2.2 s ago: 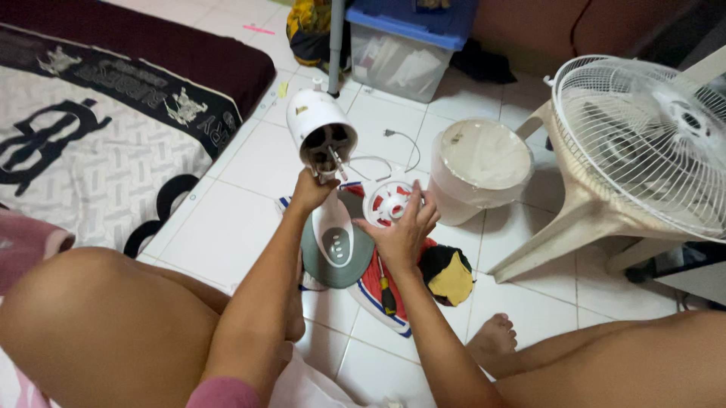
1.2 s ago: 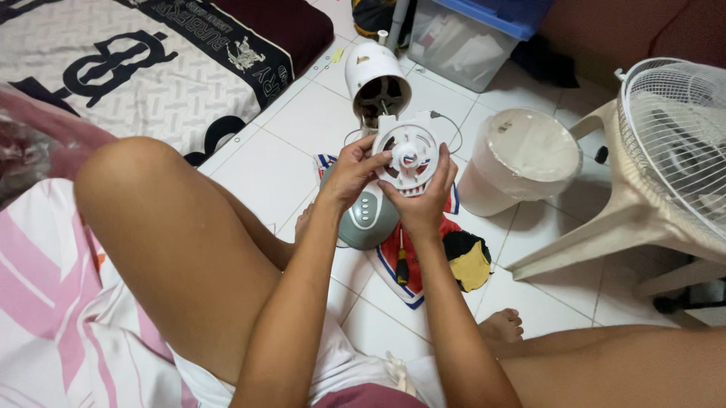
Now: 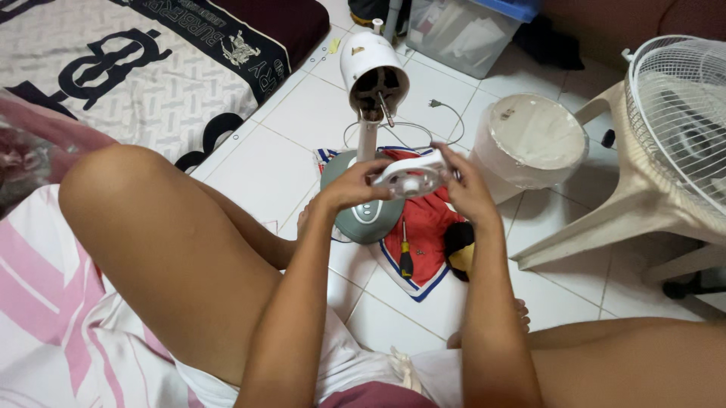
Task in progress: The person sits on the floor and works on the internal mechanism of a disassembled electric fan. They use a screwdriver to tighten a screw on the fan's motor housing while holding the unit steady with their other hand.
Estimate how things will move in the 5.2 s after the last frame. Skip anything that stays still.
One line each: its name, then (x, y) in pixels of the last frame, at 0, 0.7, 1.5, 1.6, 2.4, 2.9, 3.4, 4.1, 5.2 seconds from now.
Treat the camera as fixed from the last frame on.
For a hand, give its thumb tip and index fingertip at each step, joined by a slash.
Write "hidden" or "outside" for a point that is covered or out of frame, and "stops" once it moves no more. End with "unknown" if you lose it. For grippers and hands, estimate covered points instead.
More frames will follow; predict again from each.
white round motor cover: (413, 177) (404, 150) (393, 118) (393, 118) (448, 139) (506, 234) (485, 232) (443, 209) (377, 102)
white fan body with gray-green base: (368, 145) (368, 145) (368, 145) (368, 145) (368, 145) (368, 145) (368, 145) (368, 145) (355, 161)
left hand: (385, 194)/(393, 169) (382, 177)/(385, 161) (345, 146)/(342, 124) (335, 128)/(328, 102) (361, 78)/(359, 78) (567, 141)/(553, 137) (549, 136)/(544, 129) (450, 73)/(520, 72) (343, 55)/(343, 38)
right hand: (442, 174)/(438, 146) (430, 139)/(441, 117) (361, 141)/(430, 90) (361, 143)/(430, 90) (426, 154)/(491, 120) (483, 220)/(493, 225) (490, 222)/(494, 226) (433, 206)/(478, 202) (345, 119)/(418, 79)

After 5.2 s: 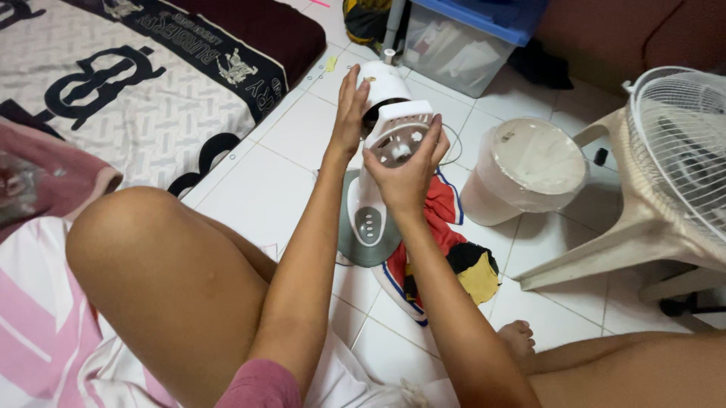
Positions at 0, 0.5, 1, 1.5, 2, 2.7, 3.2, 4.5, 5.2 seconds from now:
white round motor cover: (400, 135) (393, 124) (393, 118) (393, 118) (388, 116) stops
white fan body with gray-green base: (368, 187) (368, 182) (367, 178) (379, 198) (371, 183) (369, 183) (370, 184) (366, 169) (367, 170)
left hand: (362, 84)/(358, 65) (362, 85)/(356, 65) (381, 136)/(353, 68) (375, 125)/(357, 107) (366, 126)/(358, 106) (370, 120)/(362, 99) (372, 116)/(363, 92) (363, 136)/(354, 60) (365, 141)/(354, 60)
right hand: (366, 151)/(443, 114) (362, 140)/(431, 105) (367, 138)/(426, 98) (402, 137)/(422, 104) (415, 115)/(415, 102) (414, 110)/(414, 97) (415, 112)/(418, 100) (402, 135)/(399, 70) (407, 133)/(395, 59)

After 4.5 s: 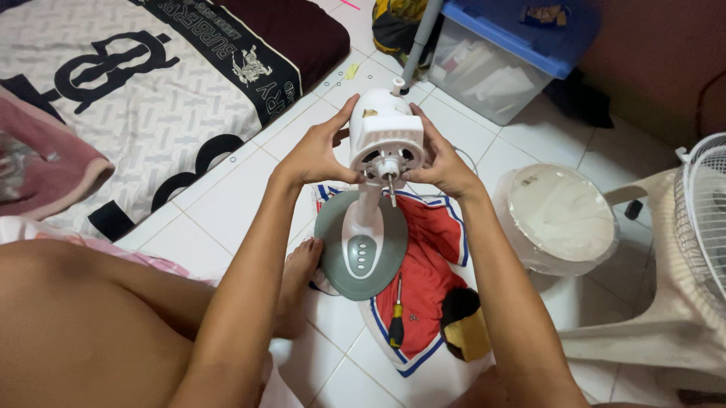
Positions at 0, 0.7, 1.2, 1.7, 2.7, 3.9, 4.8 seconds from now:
white round motor cover: (388, 155) (391, 154) (390, 153) (386, 146) (386, 106) (377, 94) (377, 97)
white fan body with gray-green base: (369, 202) (373, 205) (370, 209) (367, 209) (369, 190) (365, 177) (366, 177)
left hand: (358, 181)/(358, 92) (359, 186)/(360, 91) (363, 184)/(361, 92) (367, 187)/(352, 94) (366, 148)/(357, 65) (360, 133)/(347, 63) (360, 132)/(344, 64)
right hand: (404, 183)/(412, 107) (411, 181)/(409, 95) (412, 183)/(409, 100) (404, 189)/(374, 140) (402, 141)/(395, 88) (405, 103)/(378, 88) (398, 106)/(377, 90)

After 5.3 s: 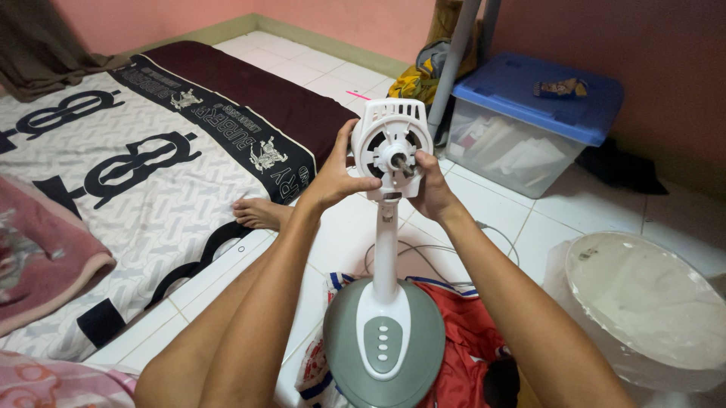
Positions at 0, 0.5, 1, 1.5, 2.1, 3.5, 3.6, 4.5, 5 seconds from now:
white round motor cover: (392, 147) (397, 147) (389, 145) (387, 153) (380, 178) (388, 158) stops
white fan body with gray-green base: (387, 240) (390, 239) (387, 244) (389, 255) (389, 269) (384, 274) stops
small metal screw: hidden hidden hidden hidden hidden (426, 191) (411, 180) (404, 169) (406, 169)
left hand: (380, 186)/(357, 119) (379, 202)/(345, 155) (401, 197)/(398, 194) (386, 186)/(392, 196) (387, 198)/(392, 217) (392, 202)/(395, 211) stops
right hand: (419, 153)/(389, 149) (423, 150)/(393, 145) (416, 148)/(386, 148) (435, 162)/(428, 141) outside (437, 198)/(432, 192) (420, 181)/(416, 174) (410, 174)/(408, 168) (410, 173)/(410, 166)

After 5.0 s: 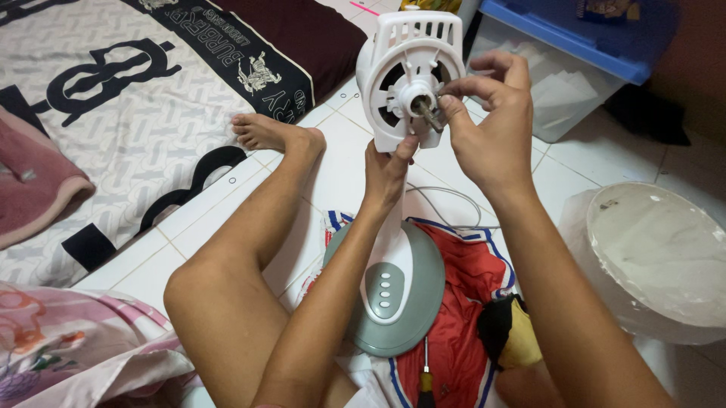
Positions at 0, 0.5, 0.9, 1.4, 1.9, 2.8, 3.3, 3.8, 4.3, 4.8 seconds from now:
white round motor cover: (415, 82) (421, 84) (428, 90) (428, 92) (429, 94) (427, 94) (429, 96) (428, 97) stops
small metal screw: (438, 95) (442, 96) hidden hidden hidden (448, 107) (451, 109) stops
left hand: (415, 138)/(413, 146) (418, 140)/(414, 148) (423, 144)/(417, 147) (422, 145)/(417, 145) (424, 147)/(416, 144) (422, 149)/(418, 150) (425, 151)/(416, 146) (427, 151)/(417, 148) (424, 153)/(416, 151) (426, 158)/(419, 153)
right hand: (443, 100)/(444, 91) (447, 103)/(447, 101) (459, 108)/(456, 108) (461, 116)/(449, 117) (455, 115)/(452, 117) (449, 115)/(451, 106) (446, 118)/(456, 108) (444, 117)/(454, 114) (449, 118)/(462, 118) (460, 125)/(464, 113)

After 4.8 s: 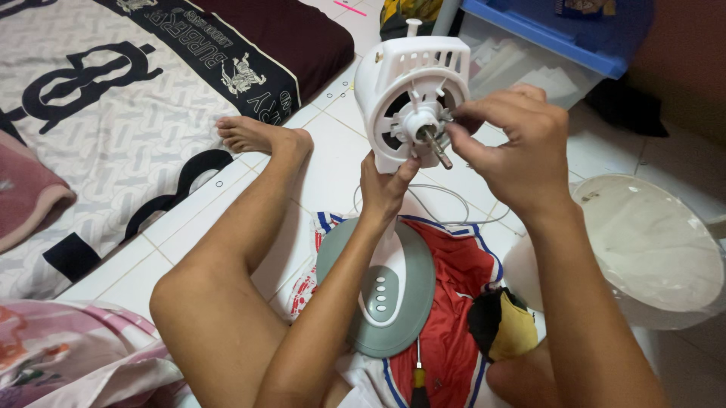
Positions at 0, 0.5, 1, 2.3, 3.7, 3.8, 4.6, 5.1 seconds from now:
small metal screw: (447, 118) (426, 105) (438, 86) (441, 74) (423, 112) (423, 111) (424, 105) (426, 103)
right hand: (452, 129)/(457, 118) (437, 118)/(442, 98) (448, 99)/(456, 80) (446, 81)/(448, 68) (428, 124)/(435, 110) (428, 121)/(437, 108) (431, 118)/(427, 98) (432, 112)/(434, 107)

